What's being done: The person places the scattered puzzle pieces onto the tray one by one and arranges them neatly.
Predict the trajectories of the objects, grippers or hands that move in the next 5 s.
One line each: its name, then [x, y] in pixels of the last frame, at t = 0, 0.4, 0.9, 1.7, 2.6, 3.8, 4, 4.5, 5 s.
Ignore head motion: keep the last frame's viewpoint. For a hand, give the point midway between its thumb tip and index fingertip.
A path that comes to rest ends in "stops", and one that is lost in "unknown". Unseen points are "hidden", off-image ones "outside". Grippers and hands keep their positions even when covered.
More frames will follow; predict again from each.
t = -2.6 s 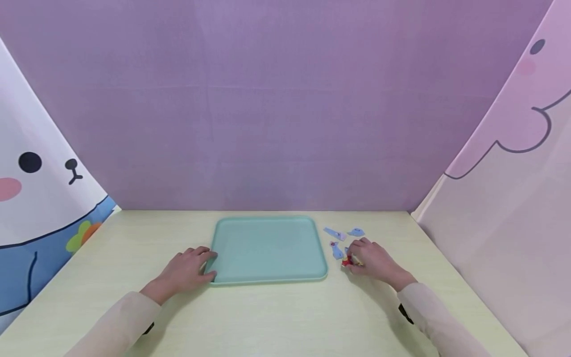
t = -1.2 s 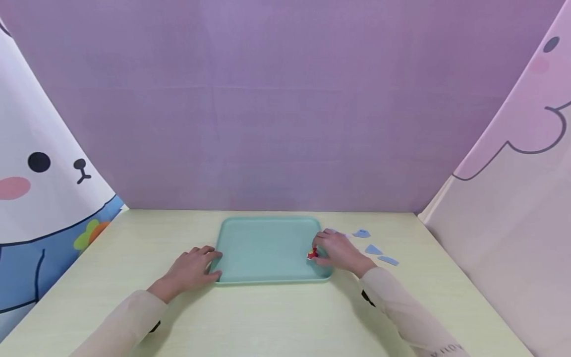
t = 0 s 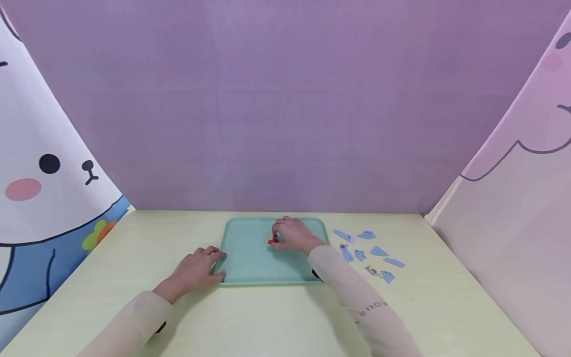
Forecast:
small red puzzle piece: [273, 240] [263, 237] [255, 230] [247, 229] [243, 227] stops
right hand: [271, 243] [262, 239] [253, 233] [245, 231] [241, 228] [256, 229] [260, 232] [270, 238] [288, 240]

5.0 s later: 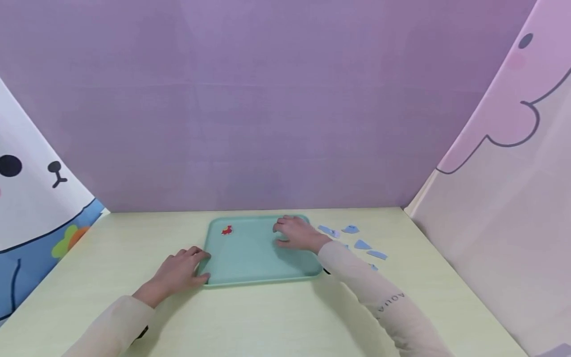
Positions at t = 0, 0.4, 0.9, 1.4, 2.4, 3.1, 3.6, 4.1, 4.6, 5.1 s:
blue puzzle piece with red dot: [332, 248] [332, 248] [332, 248] [332, 248] [332, 249] [332, 249] [332, 248] [331, 245] [324, 239] [302, 240]
right hand: [273, 238] [292, 241] [315, 241] [327, 247] [327, 250] [330, 253] [329, 252] [330, 248] [322, 242] [302, 243]

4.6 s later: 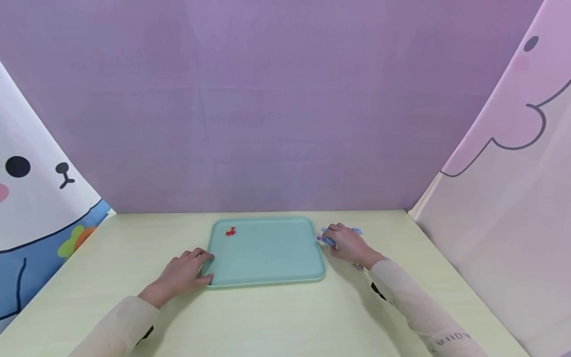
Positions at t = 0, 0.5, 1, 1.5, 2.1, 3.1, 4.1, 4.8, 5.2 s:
blue puzzle piece with red dot: [327, 241] [305, 242] [283, 243] [272, 238] [262, 233] [255, 231] stops
right hand: [326, 244] [305, 244] [284, 244] [272, 239] [262, 235] [254, 234] [262, 231] [285, 228] [300, 227]

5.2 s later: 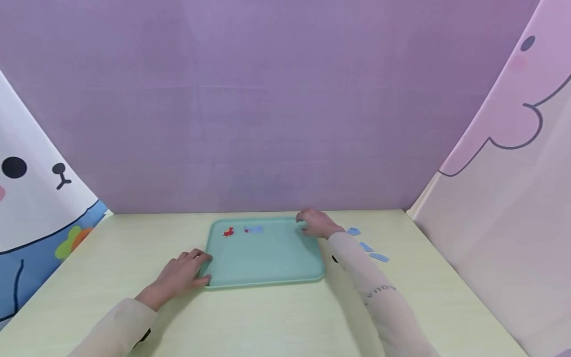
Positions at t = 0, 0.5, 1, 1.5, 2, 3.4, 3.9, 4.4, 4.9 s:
long blue puzzle piece with white end: [330, 233] [330, 233] [330, 233] [328, 233] [327, 232] [325, 228] [314, 226] [297, 229] [284, 231]
right hand: [298, 227] [315, 228] [324, 233] [329, 236] [330, 237] [327, 231] [316, 228] [299, 230] [287, 230]

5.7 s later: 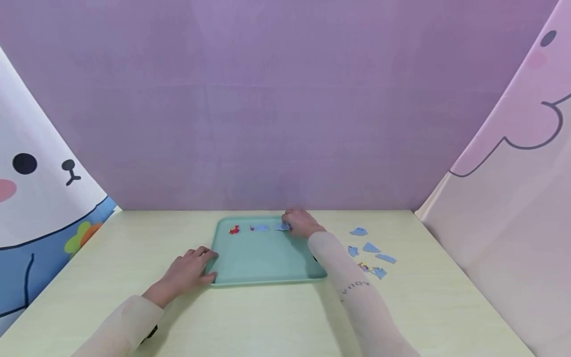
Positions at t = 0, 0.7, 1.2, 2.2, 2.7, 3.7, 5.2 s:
right hand: [285, 228] [284, 228] [290, 228] [313, 234] [329, 240] [349, 254] [349, 253]

